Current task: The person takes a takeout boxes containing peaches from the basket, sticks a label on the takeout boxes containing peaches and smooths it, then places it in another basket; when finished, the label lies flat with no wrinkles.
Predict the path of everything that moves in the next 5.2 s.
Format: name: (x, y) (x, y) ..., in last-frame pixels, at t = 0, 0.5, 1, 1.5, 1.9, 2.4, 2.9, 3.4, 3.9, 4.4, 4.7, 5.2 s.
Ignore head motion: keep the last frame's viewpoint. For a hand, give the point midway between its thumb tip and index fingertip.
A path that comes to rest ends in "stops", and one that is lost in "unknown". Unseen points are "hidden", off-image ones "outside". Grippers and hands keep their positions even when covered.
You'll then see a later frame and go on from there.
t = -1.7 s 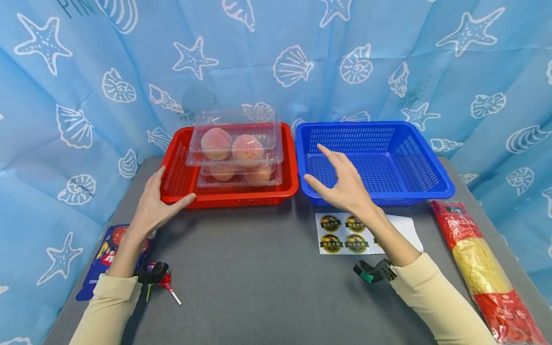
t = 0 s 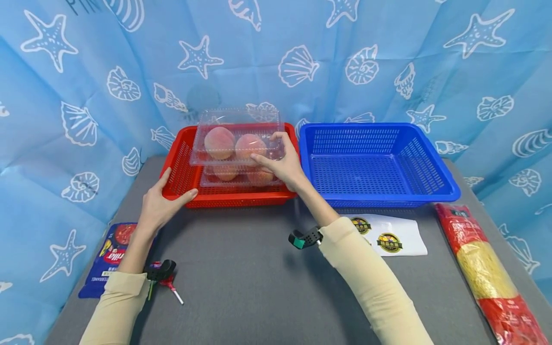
clear plastic box of two peaches: (239, 138) (244, 135) (249, 150) (261, 231) (263, 264) (252, 252) (246, 250) stops
left hand: (184, 178) (184, 178) (184, 178) (185, 178) (185, 178) (185, 179) (181, 178) (209, 203) (309, 251) (371, 285) (363, 275) (356, 267)
right hand: (267, 148) (272, 149) (289, 169) (310, 252) (304, 284) (290, 279) (284, 276) (339, 247) (364, 233) (365, 234) (365, 241) (367, 231)

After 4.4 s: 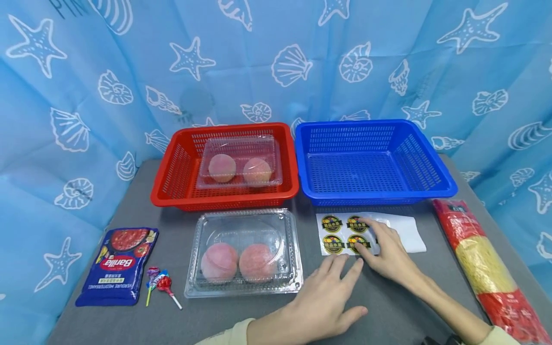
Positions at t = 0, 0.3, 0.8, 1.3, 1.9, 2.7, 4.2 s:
round black and gold label: (357, 223) (357, 223) (357, 223) (357, 223) (353, 226) (353, 225) (342, 220)
left hand: (369, 284) (361, 274) (355, 267) (357, 267) (358, 265) (359, 265) (361, 279)

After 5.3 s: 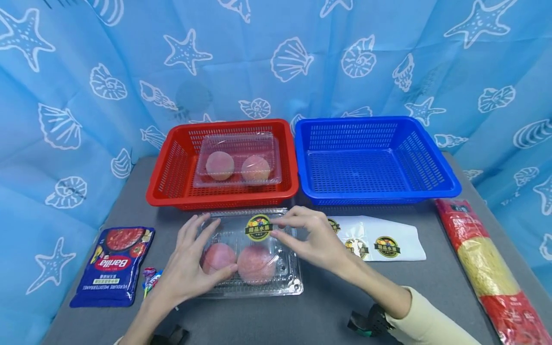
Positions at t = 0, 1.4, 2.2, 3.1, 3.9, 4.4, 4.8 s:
clear plastic box of two peaches: (243, 252) (243, 252) (243, 252) (243, 252) (244, 251) (253, 257) (313, 246)
round black and gold label: (259, 228) (242, 243) (242, 241) (241, 242) (241, 242) (253, 243) (319, 229)
left hand: (232, 243) (238, 258) (237, 259) (237, 257) (236, 253) (208, 234) (239, 229)
right hand: (276, 231) (244, 243) (255, 241) (268, 243) (292, 243) (310, 246) (389, 244)

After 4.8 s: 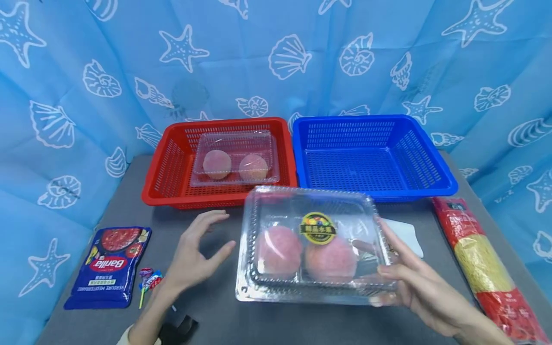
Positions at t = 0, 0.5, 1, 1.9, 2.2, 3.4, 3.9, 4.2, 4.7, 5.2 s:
clear plastic box of two peaches: (312, 245) (392, 153) (382, 133) (354, 158) (349, 157) stops
clear plastic box of two peaches: (235, 158) (235, 158) (235, 158) (235, 158) (235, 158) (235, 158) (235, 158) (235, 158) (228, 158) (220, 160)
round black and gold label: (317, 228) (402, 135) (389, 117) (349, 148) stops
left hand: (237, 229) (308, 201) (320, 194) (319, 193) (319, 194) (248, 178) (175, 175) stops
right hand: (387, 243) (458, 168) (442, 139) (396, 151) (390, 155) (328, 146) (272, 153) (263, 156) (259, 162) (252, 161)

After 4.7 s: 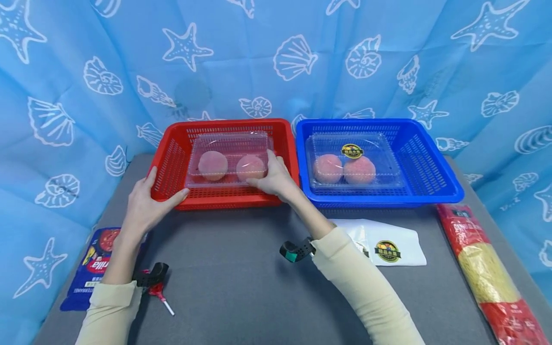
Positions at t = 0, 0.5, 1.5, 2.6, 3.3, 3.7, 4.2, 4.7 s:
clear plastic box of two peaches: (230, 159) (222, 161) (225, 158) (224, 154) (230, 187) (244, 269) (250, 263) (249, 263)
right hand: (261, 164) (255, 163) (255, 162) (265, 155) (298, 203) (308, 282) (303, 288) (299, 288)

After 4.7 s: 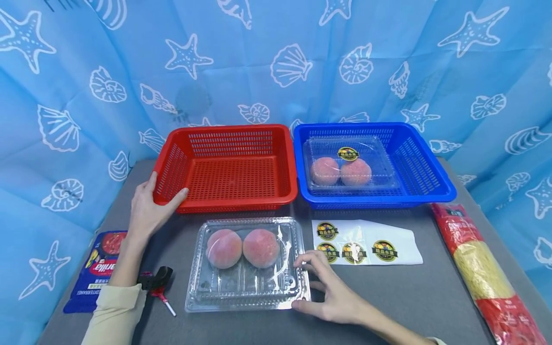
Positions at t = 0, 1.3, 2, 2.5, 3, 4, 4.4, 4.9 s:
round black and gold label: (327, 231) (327, 231) (327, 231) (327, 231) (327, 241) (328, 239) (327, 233) (291, 231)
left hand: (173, 180) (374, 309) (365, 287) (365, 290) (364, 289) (364, 290) (364, 291) (351, 324)
right hand: (298, 286) (338, 233) (344, 239) (344, 239) (346, 239) (345, 237) (346, 233) (315, 232)

